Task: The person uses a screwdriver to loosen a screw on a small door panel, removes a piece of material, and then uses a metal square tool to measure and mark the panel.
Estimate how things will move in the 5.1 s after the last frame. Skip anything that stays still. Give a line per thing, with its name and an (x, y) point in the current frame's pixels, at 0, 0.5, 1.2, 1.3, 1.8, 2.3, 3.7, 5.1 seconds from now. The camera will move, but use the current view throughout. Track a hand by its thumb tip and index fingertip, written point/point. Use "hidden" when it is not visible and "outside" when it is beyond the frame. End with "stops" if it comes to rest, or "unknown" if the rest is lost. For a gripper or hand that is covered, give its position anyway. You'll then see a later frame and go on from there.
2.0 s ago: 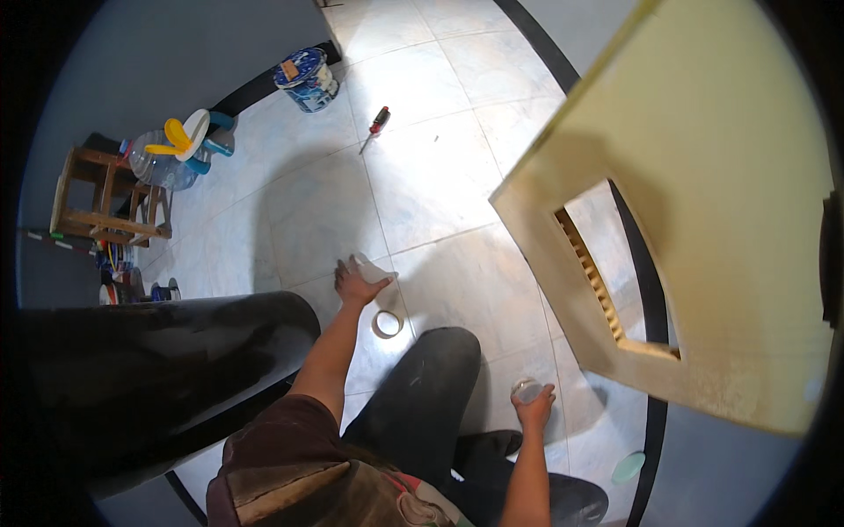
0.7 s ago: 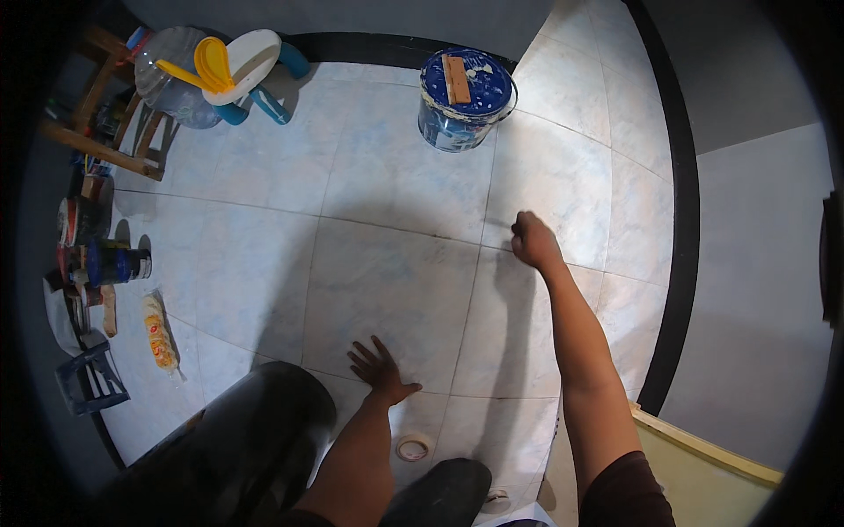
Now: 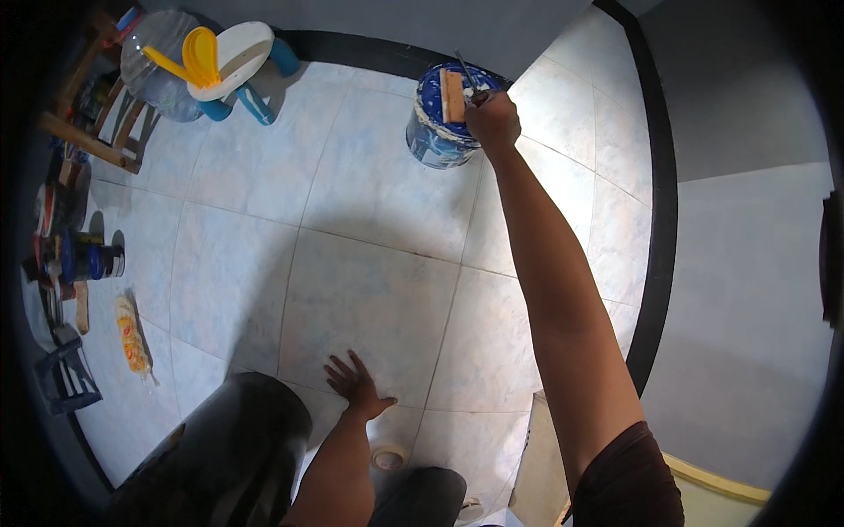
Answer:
red and black screwdriver: (476, 92) (573, 423) outside outside outside outside outside outside
left hand: (396, 398)/(347, 352) (372, 377)/(334, 331) (466, 481)/(470, 472) outside/(499, 525) outside outside outside outside
right hand: (473, 108)/(478, 101) (460, 345)/(464, 346) outside outside outside outside outside outside

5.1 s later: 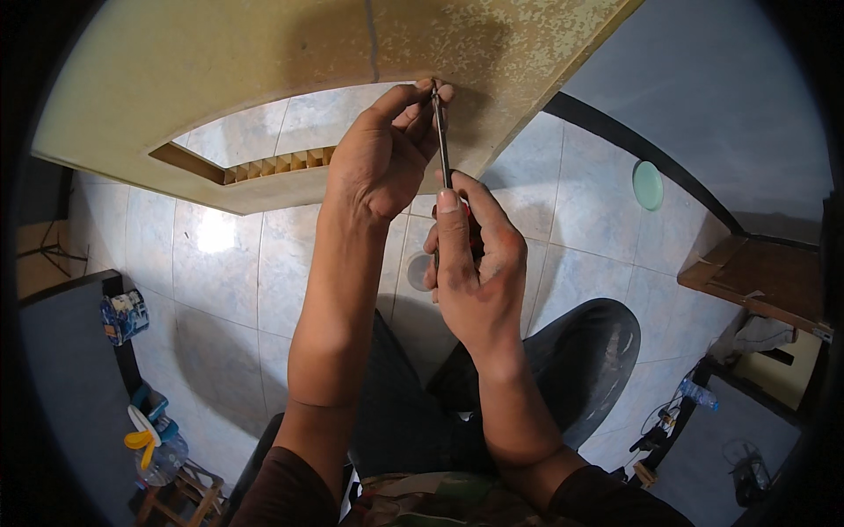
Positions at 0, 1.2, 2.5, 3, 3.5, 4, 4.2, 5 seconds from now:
red and black screwdriver: (450, 200) (450, 214) (452, 209) (444, 216) (442, 219) (446, 214) (454, 219) (438, 210)
left hand: (415, 86)/(428, 85) (425, 85)/(426, 89) (429, 88)/(433, 87) stops
right hand: (446, 196)/(435, 188) (451, 186)/(428, 191) (438, 209)/(437, 192) (451, 201)/(432, 198) (444, 208)/(415, 198) (430, 207)/(423, 186) (478, 193)/(431, 182) (452, 195)/(429, 195)

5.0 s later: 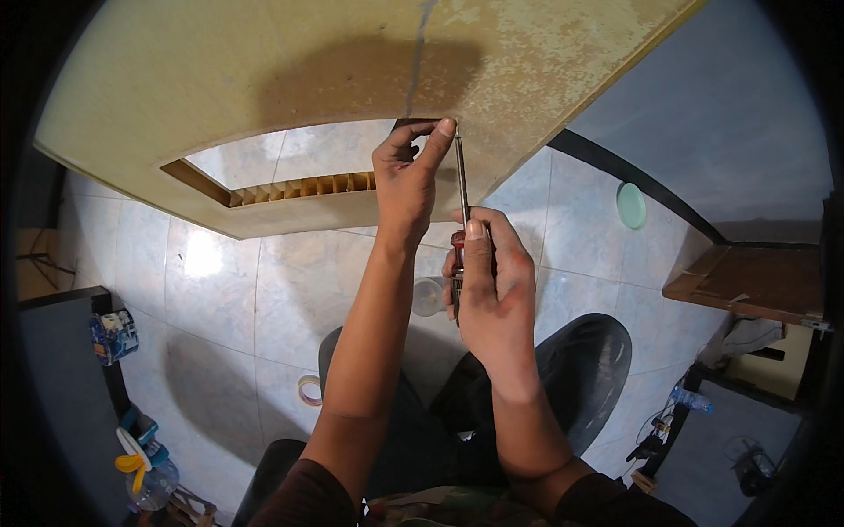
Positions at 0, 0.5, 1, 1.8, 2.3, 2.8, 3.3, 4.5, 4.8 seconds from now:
red and black screwdriver: (463, 237) (474, 242) (489, 240) (487, 244) (485, 235) (475, 229) (472, 242) (489, 237) (478, 233)
right hand: (478, 224)/(453, 223) (477, 233)/(449, 218) (481, 232)/(468, 233) (506, 223)/(465, 220) (475, 236)/(470, 216) (474, 231)/(465, 207) (499, 222)/(463, 205) (480, 232)/(480, 232) (479, 224)/(461, 222)

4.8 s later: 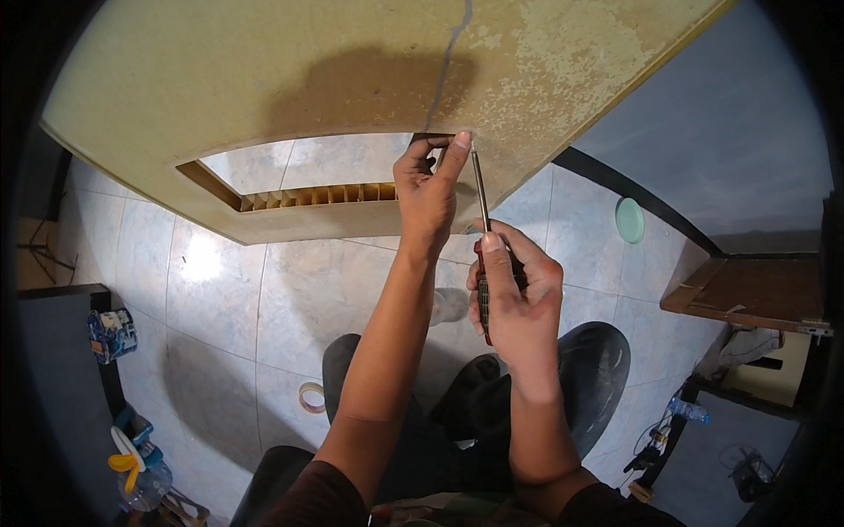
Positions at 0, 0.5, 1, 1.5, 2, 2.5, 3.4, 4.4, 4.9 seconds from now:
right hand: (490, 236)/(472, 233) (512, 231)/(464, 223) (513, 235)/(468, 219) (473, 243)/(463, 231) (476, 242)/(475, 221) (500, 231)/(467, 214) (484, 245)/(455, 233) (501, 243)/(465, 212) (488, 245)/(467, 232)

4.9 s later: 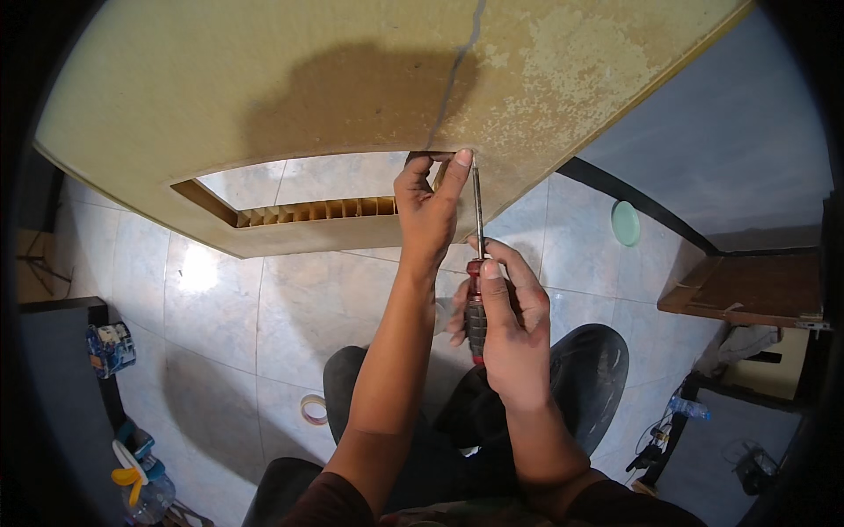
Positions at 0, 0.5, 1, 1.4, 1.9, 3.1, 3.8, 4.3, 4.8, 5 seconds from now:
red and black screwdriver: (479, 267) (502, 268) (490, 261) (508, 261) (496, 268) (548, 280) (596, 306) (551, 289) (449, 322) (442, 335)
small metal screw: (475, 162) (478, 159) (473, 158) (478, 156) (474, 161) (469, 220) (390, 347) hidden hidden hidden
left hand: (466, 157)/(463, 158) (465, 157)/(463, 157) (462, 162)/(460, 160) (464, 160)/(463, 158) (451, 164)/(443, 162) (458, 231)/(463, 218) (393, 350)/(392, 347) (370, 344)/(361, 345) stops
right hand: (491, 262)/(469, 249) (526, 257)/(488, 232) (489, 260)/(478, 248) (529, 252)/(487, 230) (521, 248)/(474, 246) (549, 280)/(538, 265) (617, 284)/(596, 276) (549, 283)/(549, 269) (452, 331)/(453, 320) (444, 345)/(451, 337)

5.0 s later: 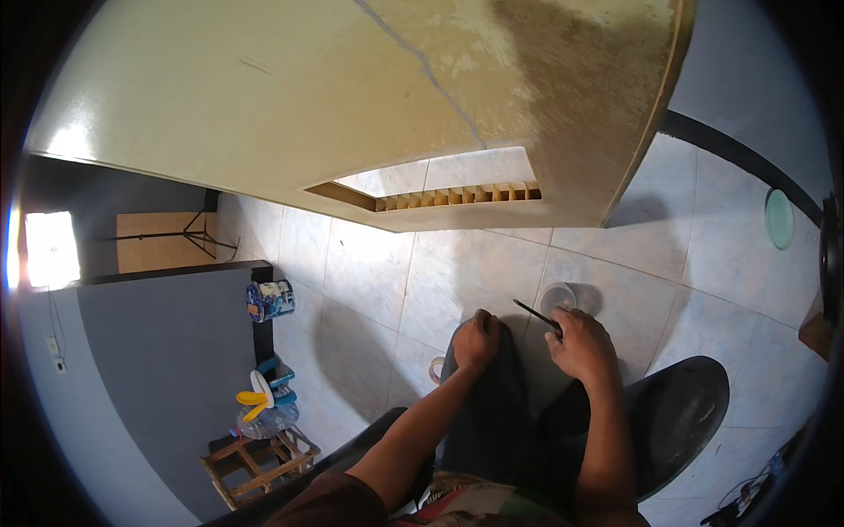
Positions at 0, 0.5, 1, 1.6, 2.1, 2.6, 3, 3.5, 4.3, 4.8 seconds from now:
red and black screwdriver: (551, 323) (551, 319) (557, 311) (555, 319) (550, 321) (544, 323) (545, 314) (571, 311) (570, 312) (577, 317)
left hand: (494, 317)/(487, 318) (495, 316)/(488, 317) (492, 315)/(487, 314) (492, 317)/(487, 317) (491, 314)/(486, 317) (491, 314)/(488, 315) (499, 311)/(490, 308) (312, 207)/(319, 209) (543, 212)/(526, 198) (563, 173)/(536, 163)
right hand: (550, 333)/(560, 326) (542, 324)/(556, 324) (545, 318)/(564, 310) (542, 326)/(561, 315) (537, 327)/(553, 318) (534, 334)/(552, 325) (534, 326)/(553, 318) (555, 327)/(572, 316) (564, 328)/(580, 317) (565, 331)/(580, 319)

